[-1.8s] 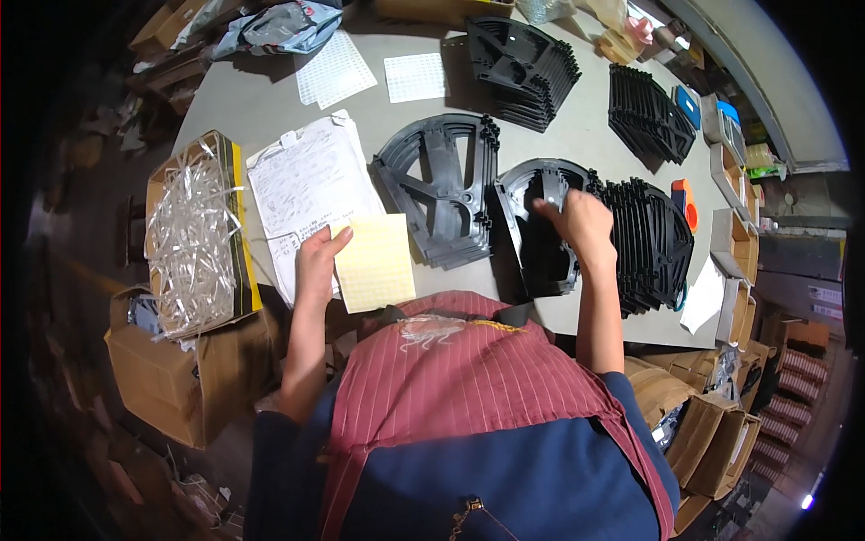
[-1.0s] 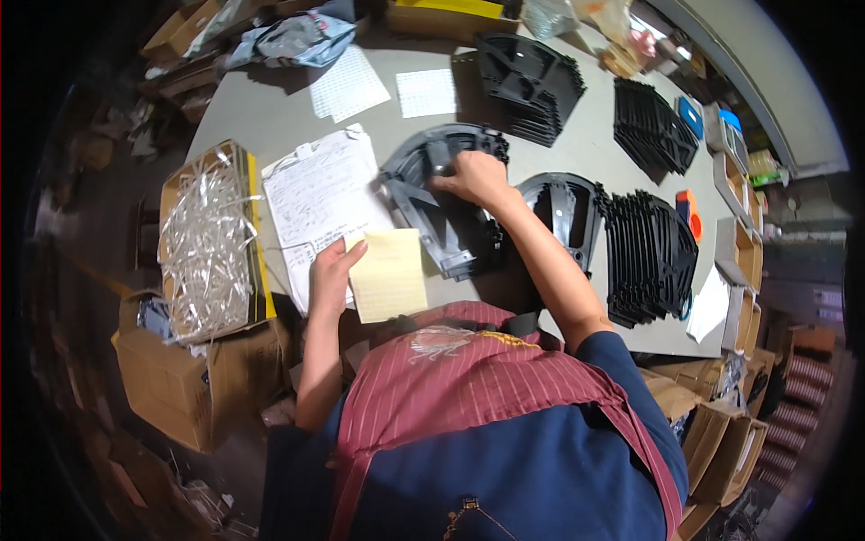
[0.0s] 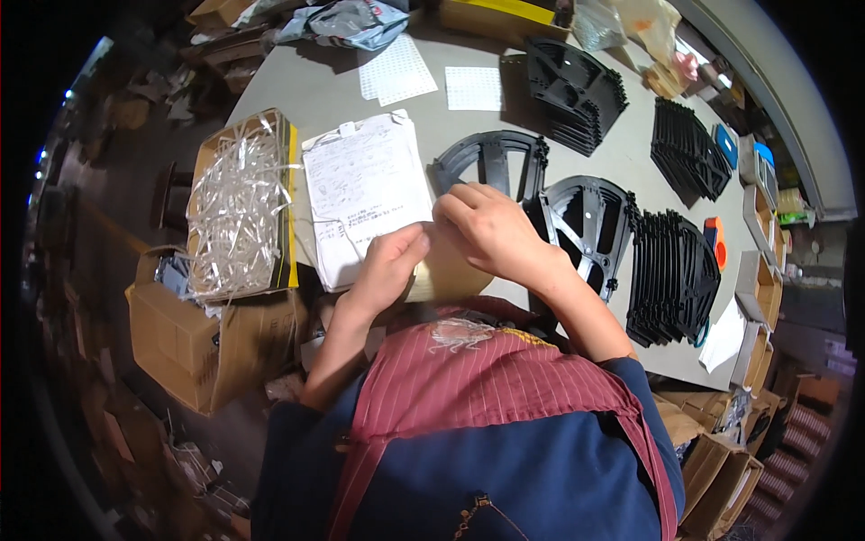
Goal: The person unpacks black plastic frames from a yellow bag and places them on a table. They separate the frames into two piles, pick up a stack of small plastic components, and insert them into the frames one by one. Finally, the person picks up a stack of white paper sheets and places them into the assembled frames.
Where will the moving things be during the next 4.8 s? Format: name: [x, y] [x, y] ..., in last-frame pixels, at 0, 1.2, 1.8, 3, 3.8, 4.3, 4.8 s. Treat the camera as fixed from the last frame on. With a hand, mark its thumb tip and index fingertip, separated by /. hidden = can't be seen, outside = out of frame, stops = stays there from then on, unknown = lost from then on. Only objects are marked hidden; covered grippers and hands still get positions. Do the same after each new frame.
yellow sticker sheet: [443, 275] [421, 264] [423, 262] [423, 259] [445, 271] [421, 256] [421, 252]
black fan-shaped plastic frame: [493, 176] [490, 195] [586, 239] hidden hidden hidden hidden
black fan-shaped plastic frame: hidden hidden [495, 200] [557, 210] [588, 225] stops
left hand: [426, 237]/[421, 253] [386, 227]/[400, 229] [386, 224]/[401, 231] [382, 226]/[397, 227] [420, 229]/[429, 223] [383, 218]/[382, 223] [380, 217]/[379, 219]
right hand: [454, 230]/[448, 217] [479, 179]/[506, 171] [583, 210]/[612, 223] [557, 187]/[587, 204] [453, 225]/[443, 209] [506, 178]/[507, 175] [487, 192]/[507, 180]

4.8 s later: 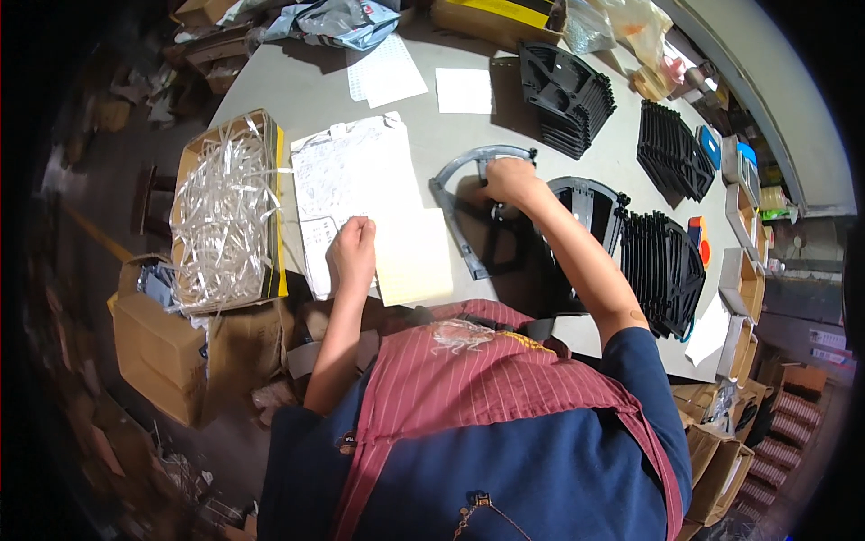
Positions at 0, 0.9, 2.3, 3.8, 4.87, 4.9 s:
yellow sticker sheet: [412, 257] [374, 238] [349, 303] [584, 272] stops
stack of black plastic frames: [585, 243] [585, 243] [449, 168] [443, 161] stops
black fan-shaped plastic frame: [487, 208] [640, 257] hidden hidden hidden hidden
left hand: [370, 223]/[368, 225] [338, 210]/[348, 211] [364, 257]/[382, 259] [625, 293]/[619, 269] [604, 295]/[604, 266] [601, 295]/[601, 265]
right hand: [476, 195]/[496, 182] [602, 221]/[613, 217] [462, 172]/[502, 174] [667, 299]/[664, 244] [657, 282]/[667, 247] [655, 280]/[663, 244]

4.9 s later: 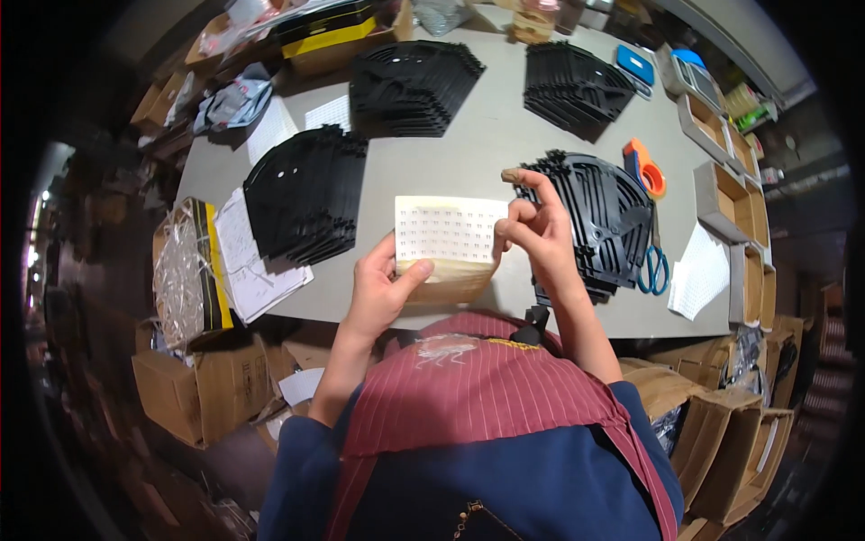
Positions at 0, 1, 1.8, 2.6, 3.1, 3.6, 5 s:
yellow sticker sheet: [447, 248] [239, 148] [252, 134] stops
white sticker sheet: [328, 115] [328, 115] [304, 90] [366, 241] [232, 251] [243, 225] [250, 268]
left hand: [430, 264]/[429, 233] [285, 101]/[274, 81] [282, 96]/[282, 92] [333, 234]/[337, 218] [214, 249]/[217, 236] [244, 254]/[230, 244] [513, 220]/[520, 203]
right hand: [499, 225]/[506, 181] [463, 210]/[456, 193] [460, 206]/[454, 192] [413, 220]/[422, 232] [521, 221]/[515, 235] [674, 243]/[678, 230] [687, 292]/[691, 285]

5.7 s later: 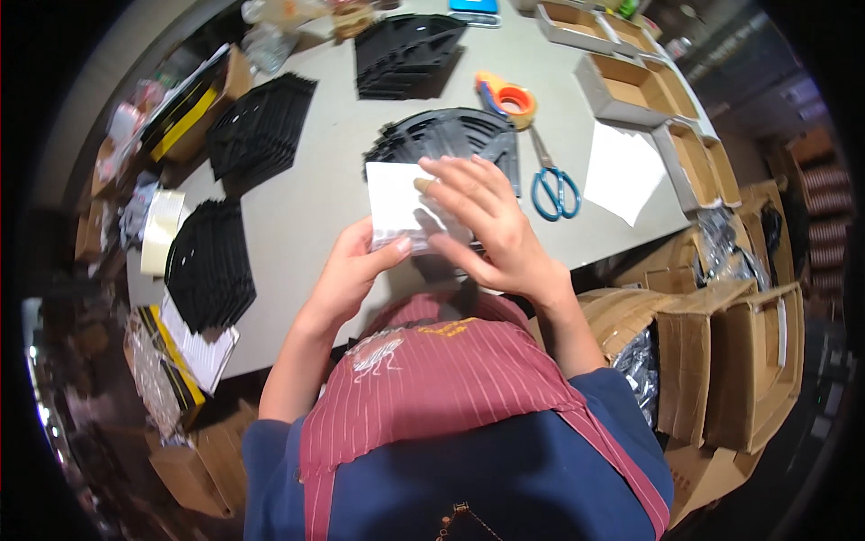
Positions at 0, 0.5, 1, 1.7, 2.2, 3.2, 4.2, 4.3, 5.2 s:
small white sticker sheet: [409, 207] [374, 257] [386, 257] [346, 257] [304, 278] [294, 291] [293, 278] [298, 275] [305, 282]
stack of black plastic frames: [443, 146] [443, 146] [443, 146] [359, 212] [293, 244] stops
black fan-shaped plastic frame: hidden hidden hidden hidden [357, 203] [357, 203] [452, 192] [450, 200] [450, 200]
black fan-shaped plastic frame: hidden hidden hidden hidden hidden hidden [350, 222] [350, 222] [470, 161]
left hand: [409, 243]/[417, 218] [367, 268]/[379, 246] [365, 245]/[361, 247] [322, 252]/[321, 251] [301, 264]/[301, 264] [277, 287]/[279, 288] [269, 279]/[273, 276] [275, 275]/[279, 273] [276, 281]/[280, 273]
right hand: [442, 239]/[427, 184] [399, 270]/[386, 232] [419, 244]/[414, 224] [401, 200]/[416, 165] [332, 252]/[316, 244] [348, 192]/[355, 187] [422, 165]/[429, 152] [367, 189]/[363, 179] [469, 150]/[495, 155]

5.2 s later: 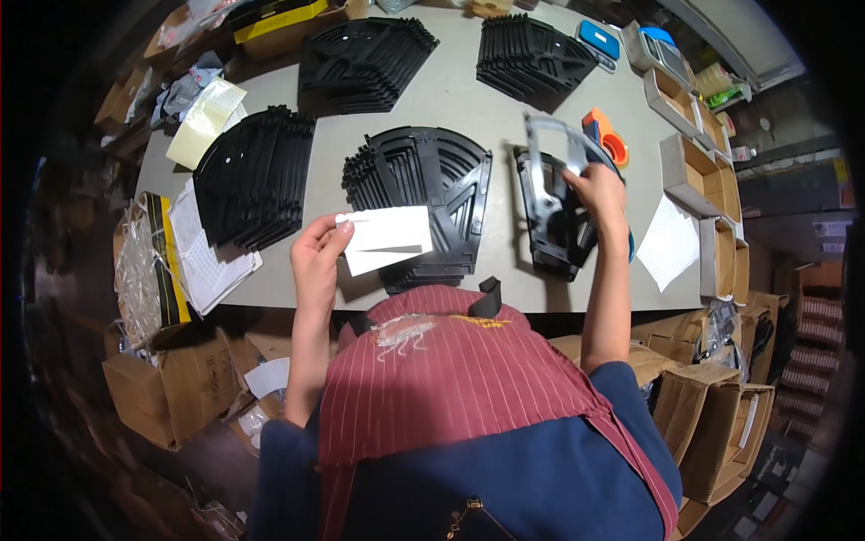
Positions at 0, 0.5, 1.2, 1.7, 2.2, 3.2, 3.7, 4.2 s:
small white sticker sheet: [387, 238] [416, 232] [403, 238] [384, 235] [412, 235] [407, 242] [395, 244] [428, 242]
black fan-shaped plastic frame: [568, 185] [547, 210] [547, 210] [547, 210] hidden hidden hidden hidden
black fan-shaped plastic frame: [446, 196] [446, 196] [446, 196] [508, 166] [564, 210] [567, 206] [567, 206] hidden
black fan-shaped plastic frame: hidden hidden hidden hidden [439, 194] [450, 190] [454, 192] [569, 211]
left hand: [349, 225]/[351, 217] [396, 225]/[395, 220] [370, 227]/[372, 224] [347, 224]/[350, 223] [379, 220]/[382, 218] [373, 231]/[376, 226] [352, 234]/[353, 225] [386, 224]/[392, 221]
right hand: [566, 174]/[582, 188] [433, 218]/[437, 200] [431, 164]/[443, 157] [505, 155]/[524, 169] [522, 177]/[534, 171] [450, 166]/[484, 171] [453, 179]/[476, 158] [566, 206]/[586, 193]

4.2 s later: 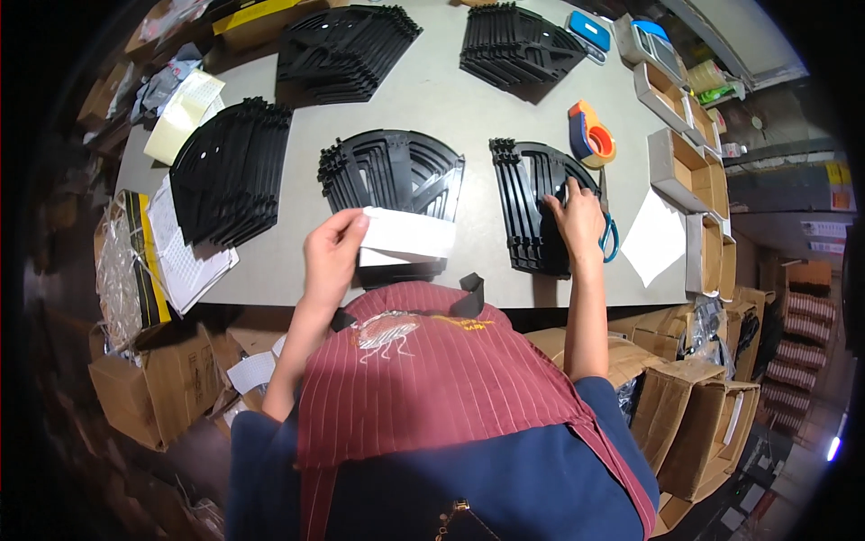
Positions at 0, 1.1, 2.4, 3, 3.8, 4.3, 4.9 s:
small white sticker sheet: [407, 237] [387, 238] [362, 242] [359, 232] [377, 248] [360, 247] [337, 247]
black fan-shaped plastic frame: hidden hidden [407, 199] [535, 160] [559, 197] stops
left hand: [363, 218]/[370, 215] [343, 229]/[350, 224] [317, 235]/[323, 230] [312, 226]/[316, 219] [361, 236]/[366, 227] [354, 232]/[356, 228] [322, 239]/[325, 234]
right hand: [551, 200]/[573, 187] [404, 169]/[427, 162] [405, 167]/[403, 157] [535, 160]/[556, 170] [400, 229]/[398, 225] [397, 228]/[383, 215] [400, 173]/[406, 168]

